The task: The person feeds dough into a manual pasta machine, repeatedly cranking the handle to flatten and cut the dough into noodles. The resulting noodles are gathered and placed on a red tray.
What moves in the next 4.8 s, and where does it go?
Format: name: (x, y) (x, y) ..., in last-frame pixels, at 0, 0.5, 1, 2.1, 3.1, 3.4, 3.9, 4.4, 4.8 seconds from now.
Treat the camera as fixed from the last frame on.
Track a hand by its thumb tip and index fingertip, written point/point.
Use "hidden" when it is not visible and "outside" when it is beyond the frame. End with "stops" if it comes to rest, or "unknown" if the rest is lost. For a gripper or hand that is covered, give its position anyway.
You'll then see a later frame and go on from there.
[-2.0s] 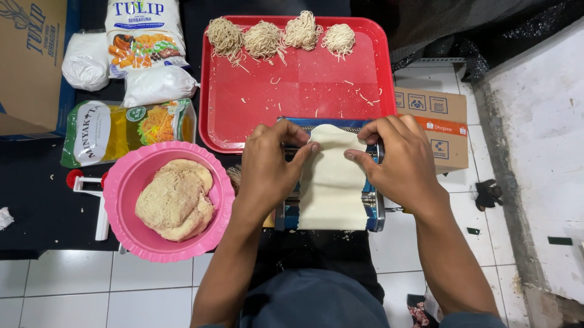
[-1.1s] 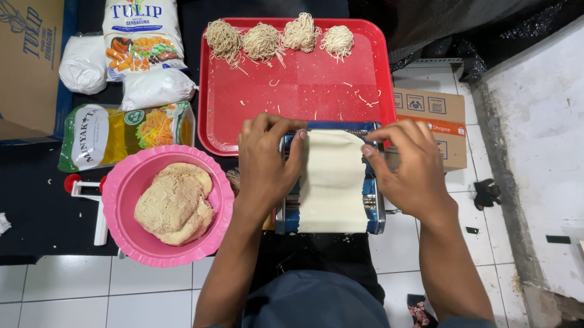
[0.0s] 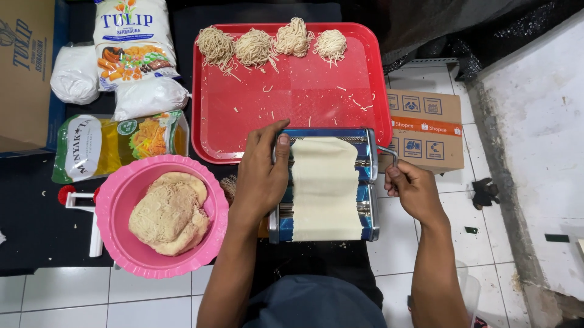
metal crank handle with yellow grip: (395, 162) (411, 151) (401, 178) (418, 196) (414, 189) (445, 109) (441, 191) (401, 158) (449, 118)
left hand: (283, 134)/(287, 120) (287, 133)/(289, 120) (306, 148)/(311, 139) (309, 155)/(308, 143) (281, 136)/(290, 123) (280, 136)/(290, 123) (272, 133)/(274, 125) stops
right hand: (390, 168)/(385, 183) (393, 149)/(397, 164) (394, 189)/(403, 191) (419, 201)/(431, 208) (418, 190)/(421, 200) (449, 111)/(452, 110) (448, 195)/(452, 200) (405, 162)/(413, 172) (450, 121)/(454, 120)

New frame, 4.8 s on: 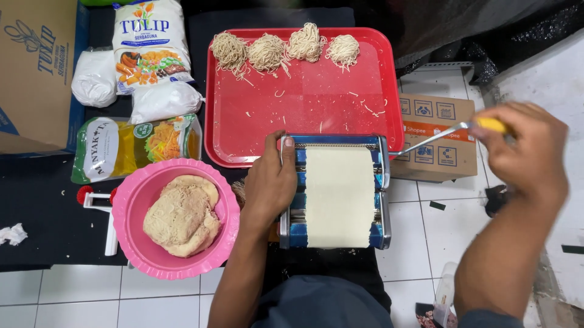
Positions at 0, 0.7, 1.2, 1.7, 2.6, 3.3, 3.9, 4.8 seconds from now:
flat dough sheet: (339, 198) (340, 202) (339, 203) (340, 201) (336, 185) (335, 172) (338, 158) hidden
metal crank handle with yellow grip: (464, 126) (466, 131) (443, 204) (412, 155) (431, 203) (433, 202) (414, 173) (426, 197)
right hand: (464, 128)/(468, 127) (473, 133)/(471, 131) (449, 208)/(454, 215) (411, 154)/(412, 163) (435, 202)/(439, 212) (438, 207)/(442, 216) (416, 176)/(414, 182) (425, 197)/(435, 211)

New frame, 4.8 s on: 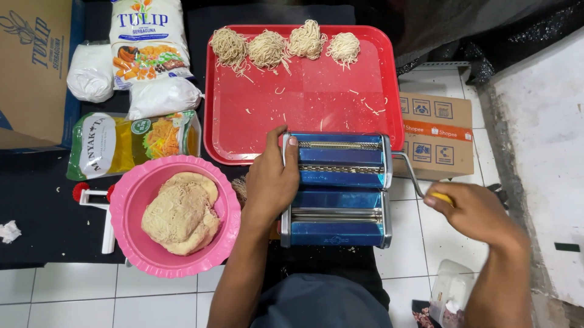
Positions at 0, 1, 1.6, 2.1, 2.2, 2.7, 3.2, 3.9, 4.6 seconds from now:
metal crank handle with yellow grip: (426, 194) (413, 168) stops
bundle of cut noodles: hidden hidden hidden hidden (318, 124) (327, 105) (322, 102) (366, 62) (374, 44)
left hand: (290, 138)/(285, 128) (264, 155)/(256, 135) (314, 158)/(322, 142) (314, 147)/(321, 133) (310, 131)/(318, 113) (310, 117)/(310, 83) (305, 103)/(308, 94) (300, 102)/(292, 89) (300, 102)/(291, 88)
right hand: (425, 194)/(435, 208) (416, 135)/(404, 142) (337, 133)/(335, 144) (327, 126)/(325, 132) (325, 112)/(323, 118) (322, 73)/(324, 74) (313, 122)/(339, 84) (364, 69)/(368, 53) (369, 40)/(387, 32)

